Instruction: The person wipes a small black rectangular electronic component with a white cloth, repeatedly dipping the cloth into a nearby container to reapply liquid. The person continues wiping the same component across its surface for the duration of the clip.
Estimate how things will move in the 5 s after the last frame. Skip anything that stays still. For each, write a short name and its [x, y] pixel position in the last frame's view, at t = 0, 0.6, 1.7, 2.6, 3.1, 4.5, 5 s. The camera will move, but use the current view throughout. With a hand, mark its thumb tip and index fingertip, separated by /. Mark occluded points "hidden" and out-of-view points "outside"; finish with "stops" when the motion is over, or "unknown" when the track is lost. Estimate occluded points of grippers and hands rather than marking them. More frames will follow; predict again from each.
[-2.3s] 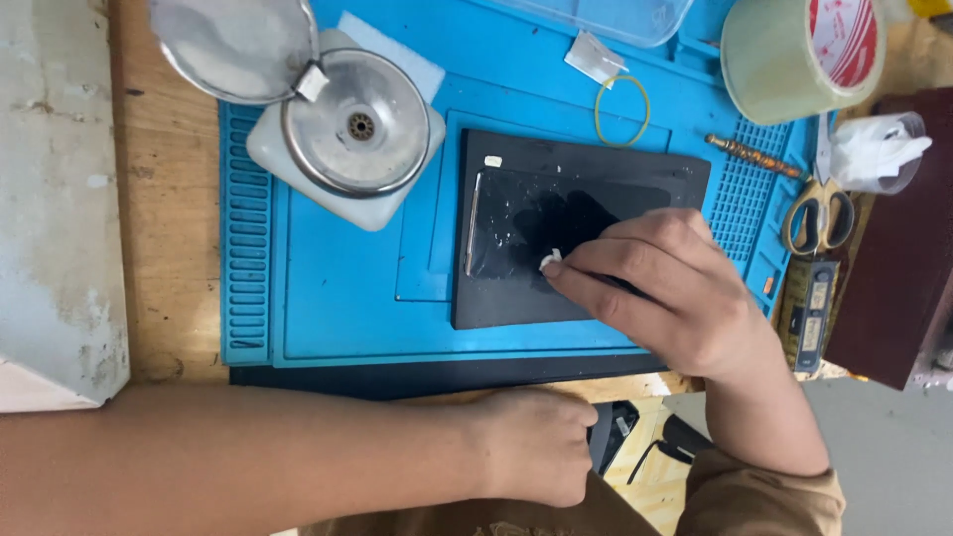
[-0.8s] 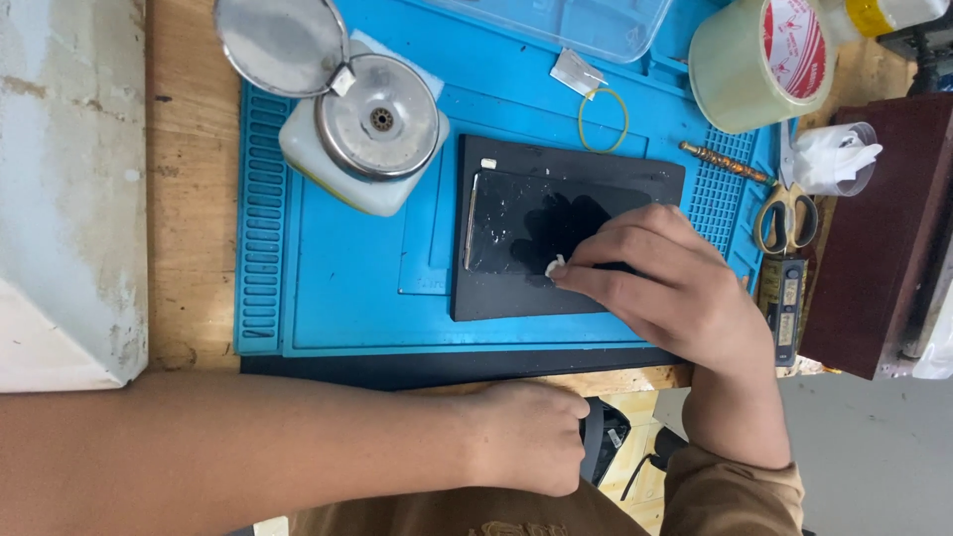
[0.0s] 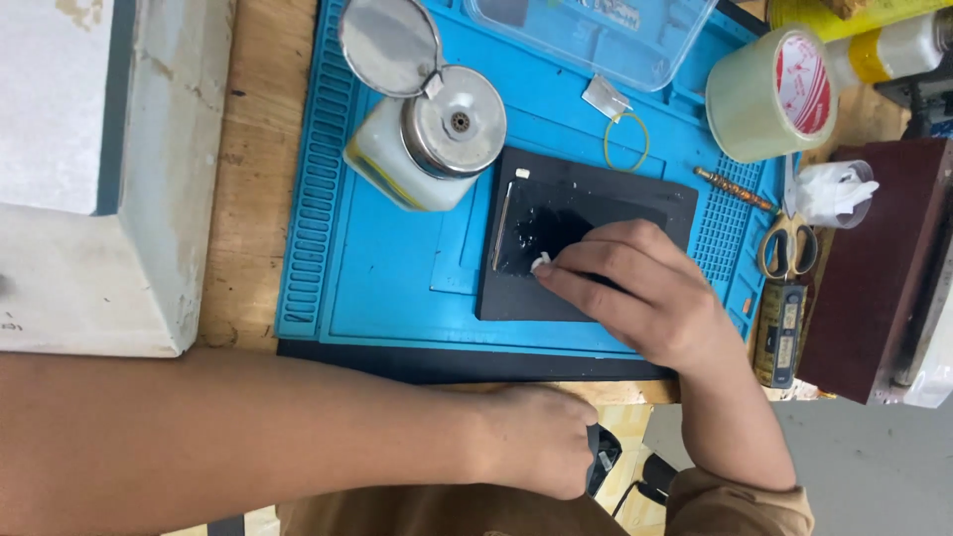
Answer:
small white cloth wad: [541, 262] [537, 266] [541, 266] [631, 214] [908, 168] [622, 280] [680, 288]
left hand: [551, 435]/[538, 460] [545, 439]/[532, 462] [547, 432]/[533, 458] [556, 460]/[560, 459] [689, 463]/[651, 477] [683, 523]/[692, 525] [638, 425]/[624, 408]
right hand: [566, 287]/[540, 268] [569, 295]/[544, 272] [565, 293]/[545, 273] [641, 225]/[637, 215] [886, 180]/[889, 179] [645, 251]/[652, 241] [697, 274]/[718, 269]

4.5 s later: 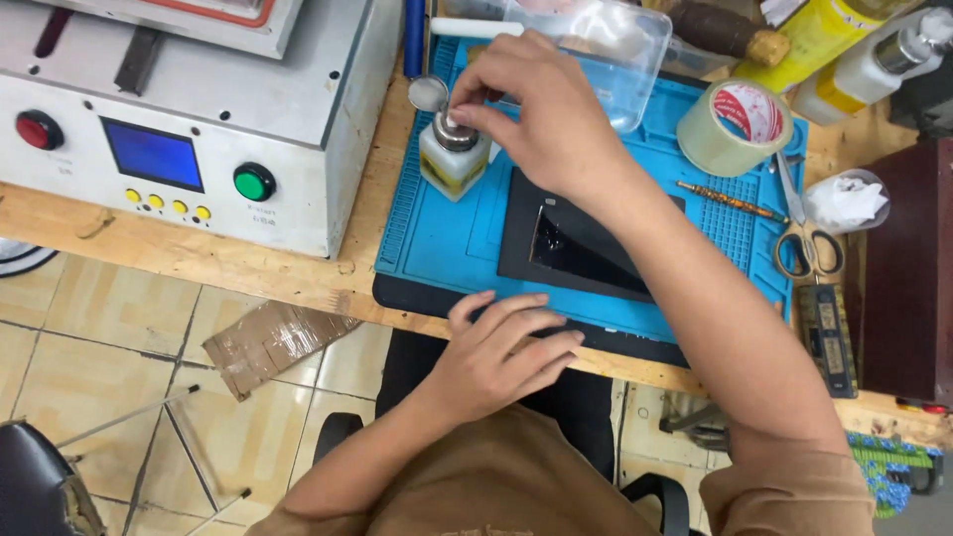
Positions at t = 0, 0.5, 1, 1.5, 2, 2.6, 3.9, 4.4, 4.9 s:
small white cloth wad: [450, 118] [456, 104] [542, 196] [527, 191] [551, 176] [539, 174] [531, 173] [520, 172] [524, 170]
left hand: [575, 346]/[573, 337] [537, 273]/[529, 262] [540, 257]/[540, 231] [529, 246]/[532, 226] [529, 244]/[533, 230] [525, 239]/[525, 228] [515, 402]/[514, 416] [512, 392]/[514, 406] [508, 391]/[506, 402]
right hand: [452, 100]/[455, 96] [461, 96]/[472, 96] [548, 196]/[543, 193] [538, 189]/[536, 189] [558, 179]/[552, 172] [548, 172]/[543, 170] [541, 174]/[535, 173] [529, 172]/[523, 170] [534, 169]/[528, 169]

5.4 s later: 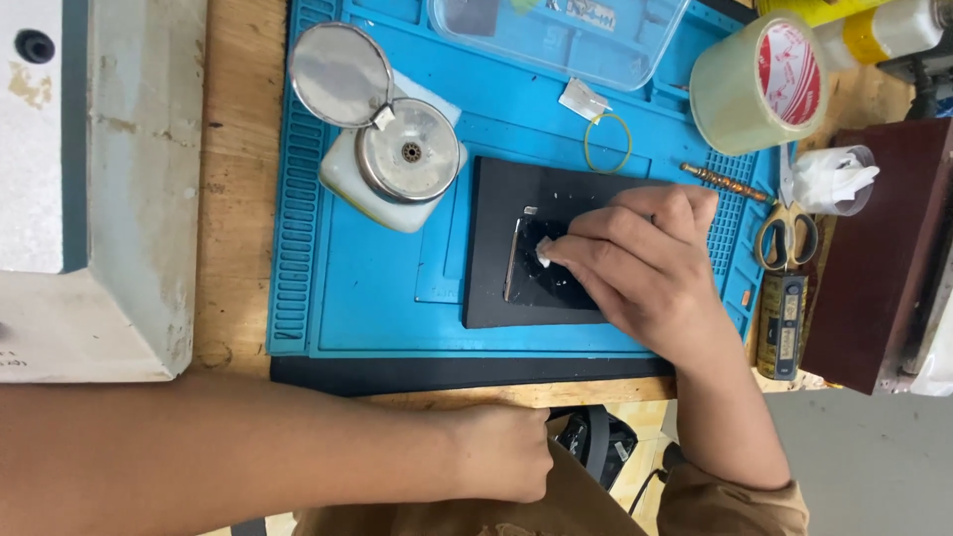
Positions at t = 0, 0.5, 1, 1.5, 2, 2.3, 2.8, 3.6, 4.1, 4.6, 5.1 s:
small white cloth wad: [543, 250] [553, 256] [551, 256] [569, 256] [630, 291] [644, 295] [608, 253] [607, 261] [604, 265] [611, 270] [601, 269]
left hand: [489, 459]/[487, 476] [490, 462]/[491, 474] [490, 463]/[492, 475] [494, 464]/[495, 474] [538, 451]/[525, 469] [537, 455]/[525, 470] [515, 454]/[505, 471] [498, 451]/[500, 465] [493, 452]/[490, 472] stops
right hand: [558, 251]/[548, 248] [566, 251]/[556, 252] [561, 256]/[555, 252] [576, 255]/[572, 247] [639, 273]/[639, 283] [651, 283]/[654, 286] [619, 257]/[619, 249] [619, 262]/[609, 259] [613, 265]/[604, 258] [617, 267]/[607, 260] [609, 262]/[600, 259]

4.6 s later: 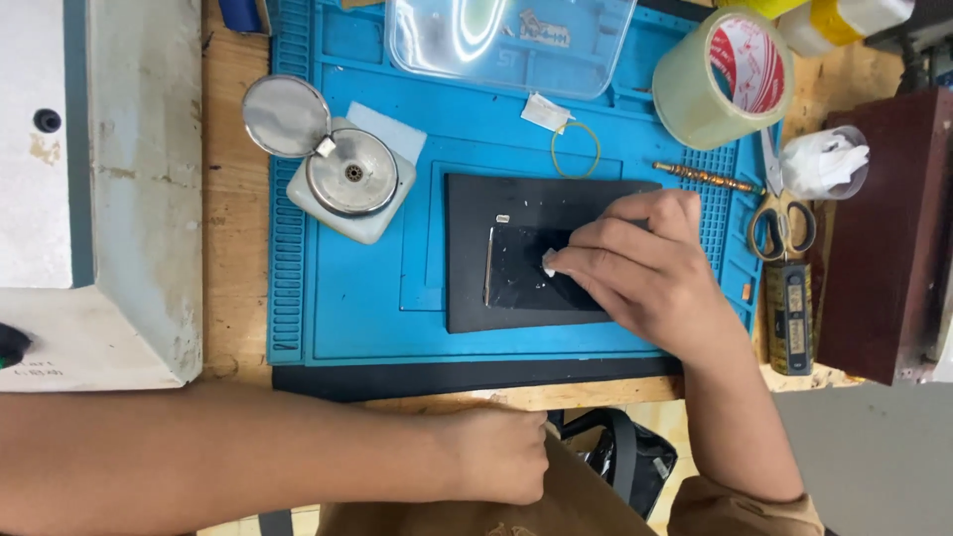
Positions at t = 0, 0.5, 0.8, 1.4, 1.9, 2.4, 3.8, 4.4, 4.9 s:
small white cloth wad: [549, 262] [540, 262] [529, 260] [516, 250] [518, 245] [520, 252] [498, 268] [502, 277] [509, 282]
right hand: [555, 258]/[545, 253] [547, 254]/[538, 252] [544, 259]/[535, 257] [531, 250]/[524, 243] [534, 244]/[524, 238] [529, 247]/[523, 240] [511, 266]/[501, 261] [520, 276]/[507, 275] [522, 279]/[511, 277]

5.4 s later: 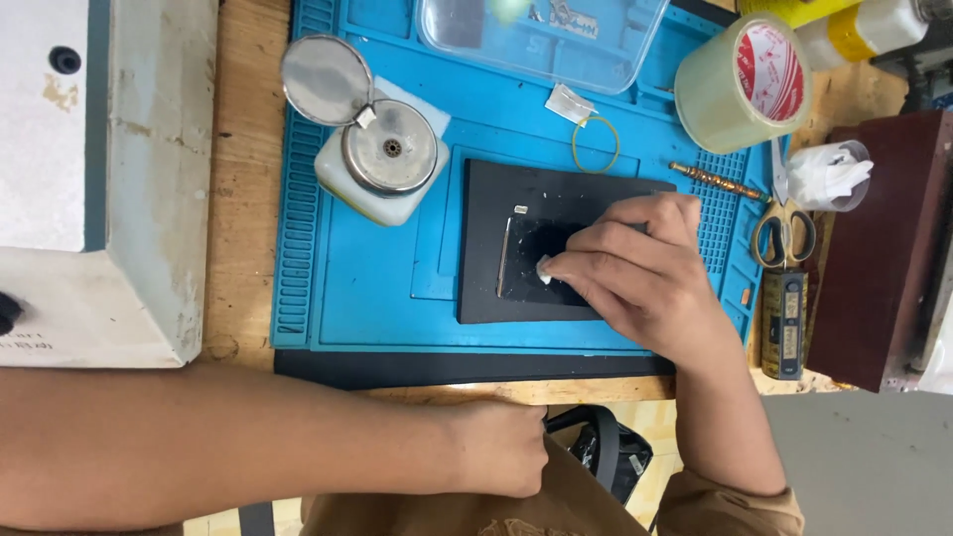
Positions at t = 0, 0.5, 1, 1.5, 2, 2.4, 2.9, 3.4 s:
small white cloth wad: [543, 270] [541, 265] [526, 281] [532, 279] [529, 281] [523, 273] [523, 277] [514, 276]
right hand: [552, 269]/[544, 265] [549, 266]/[541, 265] [545, 269]/[537, 265] [549, 273]/[538, 274] [542, 276]/[531, 273] [544, 274]/[528, 273] [542, 276]/[529, 276] [528, 272]/[521, 272]

